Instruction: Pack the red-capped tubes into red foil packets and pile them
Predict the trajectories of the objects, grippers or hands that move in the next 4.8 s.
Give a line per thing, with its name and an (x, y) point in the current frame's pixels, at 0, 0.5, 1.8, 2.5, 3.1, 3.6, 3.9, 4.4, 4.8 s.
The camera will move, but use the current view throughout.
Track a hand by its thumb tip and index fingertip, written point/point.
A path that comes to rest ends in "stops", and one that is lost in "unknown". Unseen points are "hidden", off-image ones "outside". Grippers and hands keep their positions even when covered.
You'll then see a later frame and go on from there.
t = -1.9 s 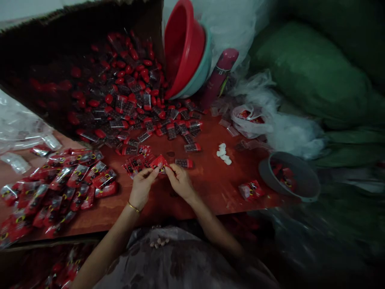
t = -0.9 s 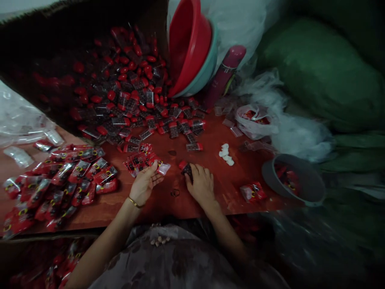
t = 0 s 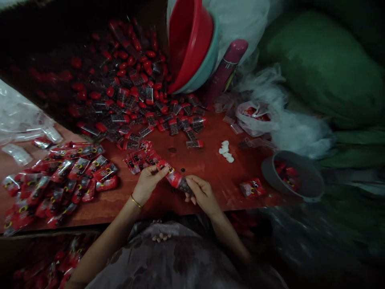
red foil packet: (167, 170) (162, 164) (161, 179) hidden hidden hidden hidden hidden hidden
red-capped tube: (180, 182) (173, 174) hidden hidden hidden hidden hidden hidden hidden
red-capped tube: (194, 144) (194, 144) (194, 144) (194, 144) (196, 146) (185, 153) (178, 158) stops
red-capped tube: (190, 133) (190, 133) (190, 133) (190, 133) (190, 133) (189, 142) (180, 144) stops
left hand: (170, 168)/(169, 170) (174, 170)/(170, 172) (173, 184)/(170, 184) (88, 177)/(92, 173) (76, 177)/(81, 170) (137, 176)/(138, 173) (155, 167)/(154, 161) (156, 166)/(158, 163) (154, 164)/(156, 161)
right hand: (187, 178)/(182, 184) (180, 175)/(175, 174) (196, 176)/(195, 183) (189, 164)/(189, 165) (191, 156)/(190, 149) (183, 161)/(183, 153) (174, 171)/(177, 158) (174, 167)/(171, 163) (159, 162)/(161, 160)

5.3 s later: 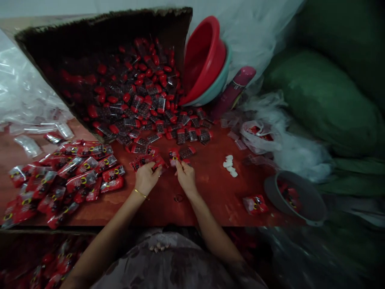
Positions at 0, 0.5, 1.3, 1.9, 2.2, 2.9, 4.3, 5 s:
red-capped tube: (186, 162) (186, 162) (186, 167) (182, 187) (183, 183) (179, 178) hidden hidden
red foil packet: (174, 157) (165, 161) (162, 168) (166, 169) (166, 168) (167, 165) hidden hidden
left hand: (161, 166)/(159, 169) (168, 166)/(165, 172) (164, 164)/(159, 170) (168, 165)/(165, 172) (171, 168)/(169, 175) (177, 171)/(176, 174) (168, 175)/(172, 174) (169, 166)/(170, 168)
right hand: (176, 161)/(174, 171) (171, 168)/(169, 176) (185, 172)/(190, 163) (182, 192)/(181, 179) (182, 190)/(181, 178) (177, 181)/(178, 169) (181, 175)/(181, 168) (180, 167)/(176, 173)

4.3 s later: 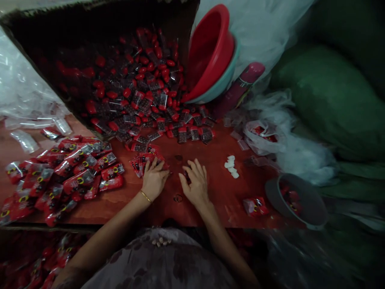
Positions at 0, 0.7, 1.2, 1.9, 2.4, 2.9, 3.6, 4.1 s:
red-capped tube: (190, 153) (190, 153) (190, 153) (191, 170) (194, 172) (185, 190) (181, 183) (176, 181)
red foil packet: hidden (175, 164) (172, 165) (167, 166) (167, 169) (170, 172) (169, 170) (167, 169)
left hand: (168, 175)/(172, 173) (170, 166)/(170, 168) (174, 171)/(170, 174) (169, 164)/(165, 168) (168, 166)/(165, 170) (172, 170)/(170, 173) (180, 179)/(175, 179) (178, 176)/(178, 181)
right hand: (182, 175)/(182, 168) (181, 167)/(176, 173) (178, 171)/(175, 176) (184, 168)/(191, 163) (196, 177)/(196, 171) (193, 191)/(187, 189) (187, 182)/(182, 179) (180, 177)/(174, 176)

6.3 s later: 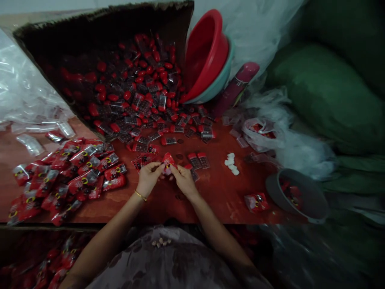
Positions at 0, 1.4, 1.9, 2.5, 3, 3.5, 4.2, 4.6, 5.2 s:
red-capped tube: (192, 172) (192, 172) (196, 171) (187, 185) (185, 179) (180, 174) (179, 173) (180, 174) (179, 177)
left hand: (165, 165)/(163, 165) (172, 168)/(169, 172) (172, 165)/(165, 172) (171, 167)/(168, 171) (178, 175)/(173, 174) (174, 175)/(173, 175) (167, 166)/(170, 173) (172, 172)/(174, 171) (175, 170)/(174, 171)
right hand: (171, 165)/(168, 172) (172, 168)/(175, 179) (195, 172)/(200, 171) (188, 185)/(187, 185) (181, 180)/(183, 178) (179, 176)/(178, 176) (177, 175)/(176, 176) (180, 175)/(177, 175) (176, 180)/(177, 176)

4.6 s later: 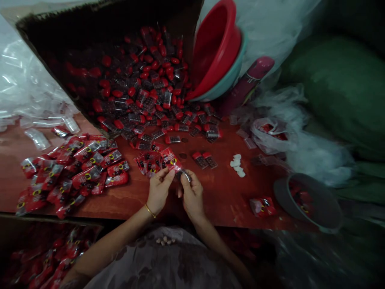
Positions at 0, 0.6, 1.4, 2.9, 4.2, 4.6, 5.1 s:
red foil packet: (171, 160) (169, 163) (175, 159) (174, 153) (149, 145) (163, 156) (167, 161)
left hand: (175, 171)/(177, 170) (178, 170)/(177, 171) (182, 172)/(182, 178) (173, 165)/(175, 166) (150, 143)/(146, 152) (162, 151)/(158, 159) (166, 156)/(162, 163)
right hand: (183, 175)/(180, 175) (179, 180)/(180, 176) (184, 175)/(179, 175) (175, 179)/(176, 186) (186, 179)/(181, 181) (192, 176)/(183, 177) (193, 173)/(185, 180)

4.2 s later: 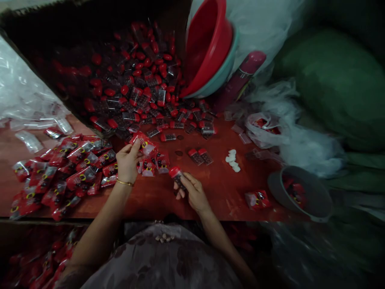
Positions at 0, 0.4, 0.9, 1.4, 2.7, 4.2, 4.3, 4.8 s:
red foil packet: (143, 144) (158, 154) (162, 159) (164, 164) (160, 167) (163, 165) stops
red-capped tube: (179, 179) (180, 175) (183, 175) (185, 170) hidden (176, 181) (176, 181) (177, 176)
left hand: (144, 142)/(140, 151) (156, 150)/(153, 157) (161, 154)/(157, 162) (165, 161)/(161, 169) (161, 165)/(159, 175) (163, 167)/(166, 173) (164, 168)/(165, 175) (173, 169)/(171, 175)
right hand: (181, 177)/(176, 179) (187, 173)/(178, 175) (188, 170)/(180, 178) (190, 172)/(183, 171) (195, 168)/(185, 166) (179, 187)/(177, 189) (179, 187)/(177, 190) (174, 180)/(172, 181)

